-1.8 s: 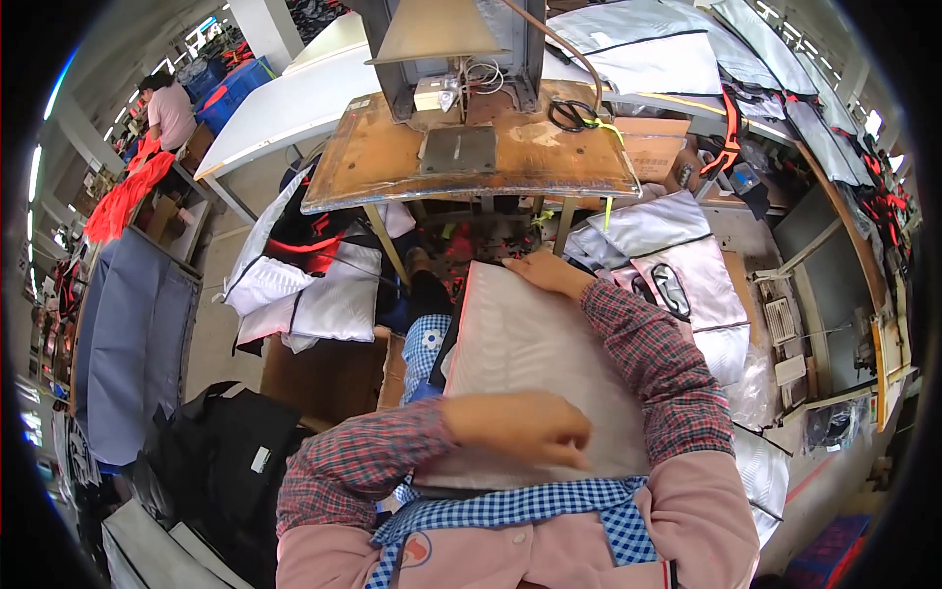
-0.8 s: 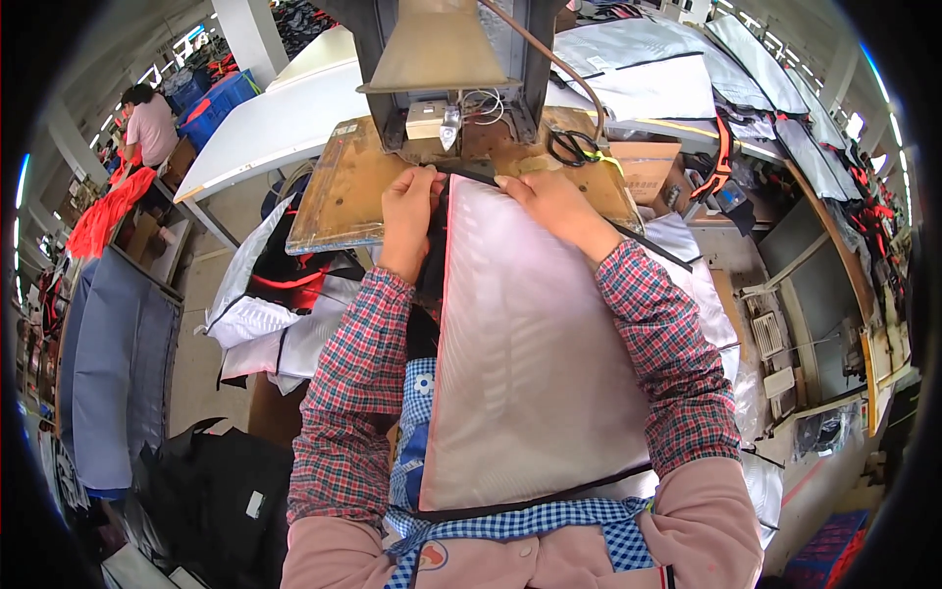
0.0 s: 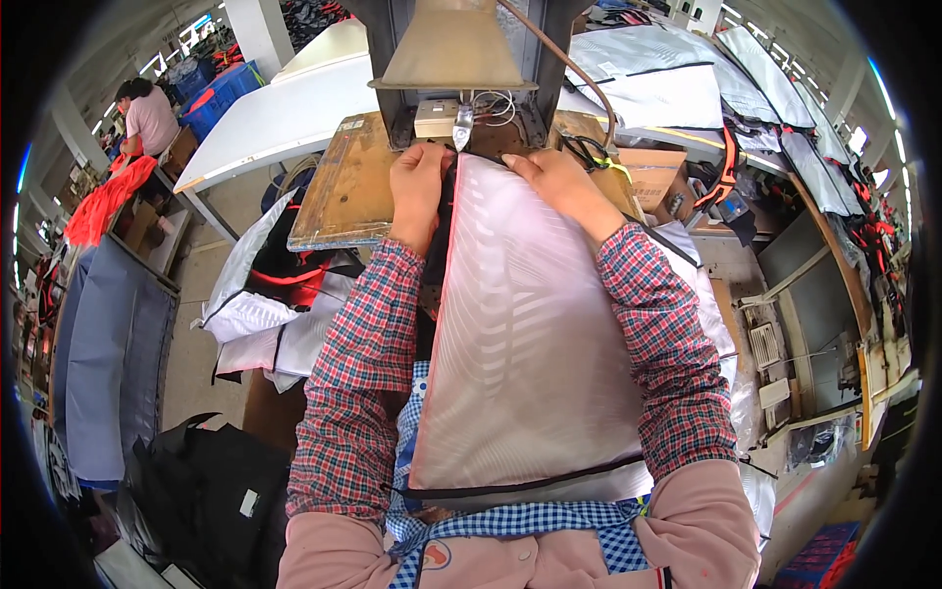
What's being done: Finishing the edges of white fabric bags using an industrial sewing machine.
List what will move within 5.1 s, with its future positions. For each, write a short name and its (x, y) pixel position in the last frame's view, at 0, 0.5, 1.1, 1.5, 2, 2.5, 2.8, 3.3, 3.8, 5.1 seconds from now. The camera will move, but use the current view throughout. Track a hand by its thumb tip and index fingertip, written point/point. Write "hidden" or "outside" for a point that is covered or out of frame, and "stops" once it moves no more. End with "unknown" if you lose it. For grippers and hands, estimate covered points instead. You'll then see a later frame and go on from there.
white fabric bag with black trim: (523, 327) (524, 326) (542, 399) (543, 393) (540, 344) (542, 312) (535, 290) (527, 265) (529, 264) (795, 326)
left hand: (437, 145)/(450, 153) (435, 141)/(447, 151) (453, 368)/(453, 313) (479, 397)/(497, 367) (481, 299)/(488, 271) (452, 196)/(454, 209) (444, 173)/(443, 191) (442, 148)/(440, 158) (442, 142)/(440, 152) (376, 323)/(377, 330)
right hand: (509, 159)/(531, 179) (511, 158)/(534, 177) (493, 267)/(515, 273) (490, 292)/(496, 281) (565, 284)/(582, 270) (549, 239)/(565, 240) (544, 209)/(560, 214) (536, 176)/(543, 182) (538, 172)/(546, 177) (888, 228)/(885, 214)

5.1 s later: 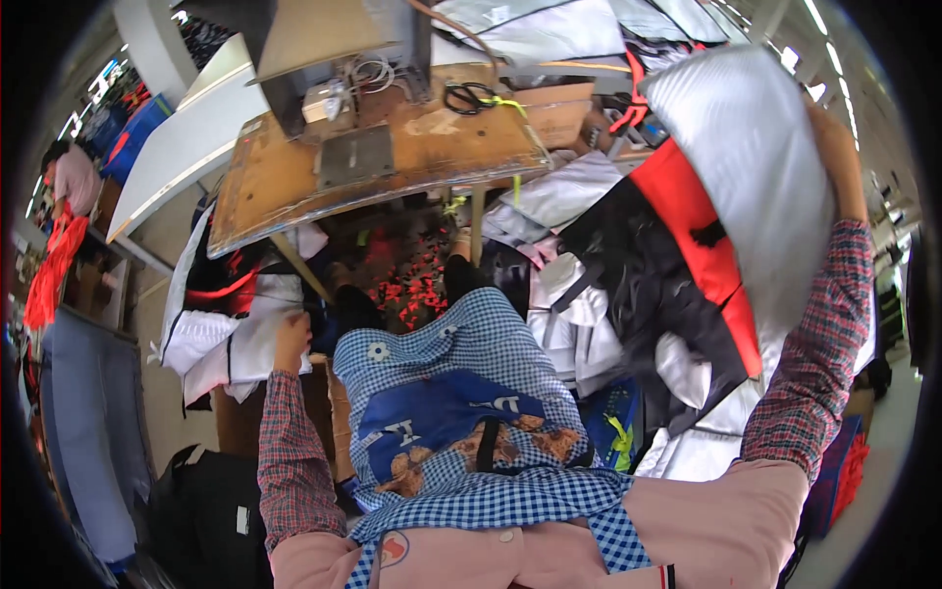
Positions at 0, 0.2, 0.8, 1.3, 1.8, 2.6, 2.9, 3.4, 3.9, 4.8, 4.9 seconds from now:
white fabric bag with black trim: (729, 221) (776, 186) hidden hidden hidden hidden hidden hidden hidden hidden hidden
white bag with black and red lining: (203, 302) (203, 302) (203, 302) (203, 302) (192, 306) (234, 483) (275, 484) (322, 486) (323, 469) hidden hidden
white bag with oval black-trimmed opening: (235, 353) (235, 353) (235, 353) (235, 353) (235, 353) (235, 353) (235, 353) (235, 353) (230, 324) (229, 533) (243, 569)
left hand: (306, 311)/(311, 319) (344, 328)/(342, 334) (287, 358)/(286, 358) (217, 364)/(205, 363) (186, 321)/(183, 310) (261, 553)/(249, 538) (364, 545)/(364, 522) (230, 380)/(230, 383) (252, 366)/(261, 378) unknown
right hand: (812, 109)/(806, 98) (852, 111)/(848, 97) (596, 279)/(602, 278) (580, 351)/(582, 355) (586, 349)/(590, 353) (457, 294)/(455, 288) (326, 393)/(332, 405) (360, 459)/(362, 450) (361, 446)/(360, 439) (337, 347)/(321, 347) (334, 315)/(315, 336)

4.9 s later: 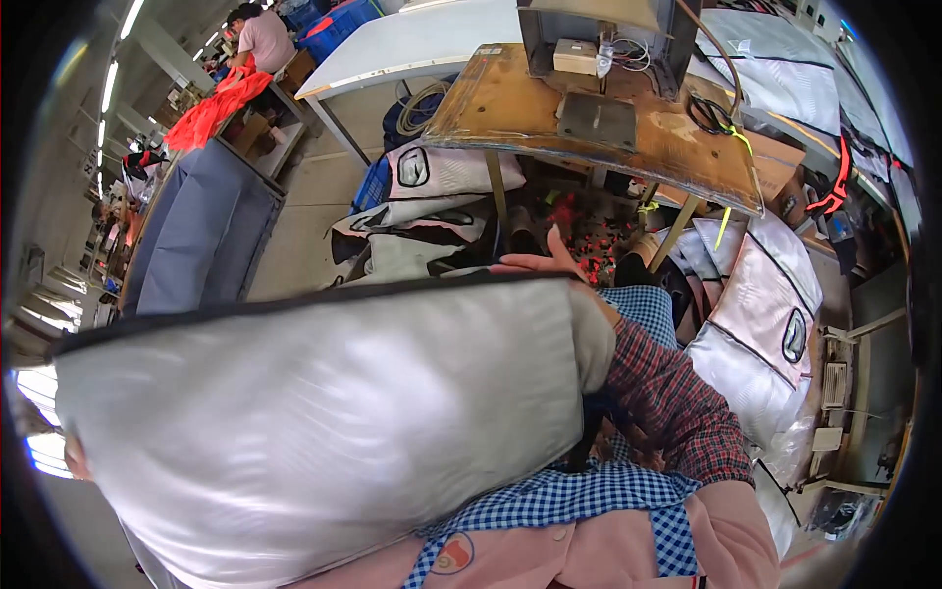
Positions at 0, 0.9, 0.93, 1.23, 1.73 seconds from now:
white bag with oval black-trimmed opening: (324, 427) (384, 382) (388, 384) (663, 320) (786, 208)
left hand: (88, 317)/(91, 280) (237, 333)/(230, 308) (278, 311)/(270, 282) (492, 239)/(492, 245) (513, 197)/(503, 203)
right hand: (532, 247)/(502, 258) (493, 441)/(482, 370) (497, 453)/(480, 380) (526, 497)/(484, 435) (587, 406)/(567, 351)

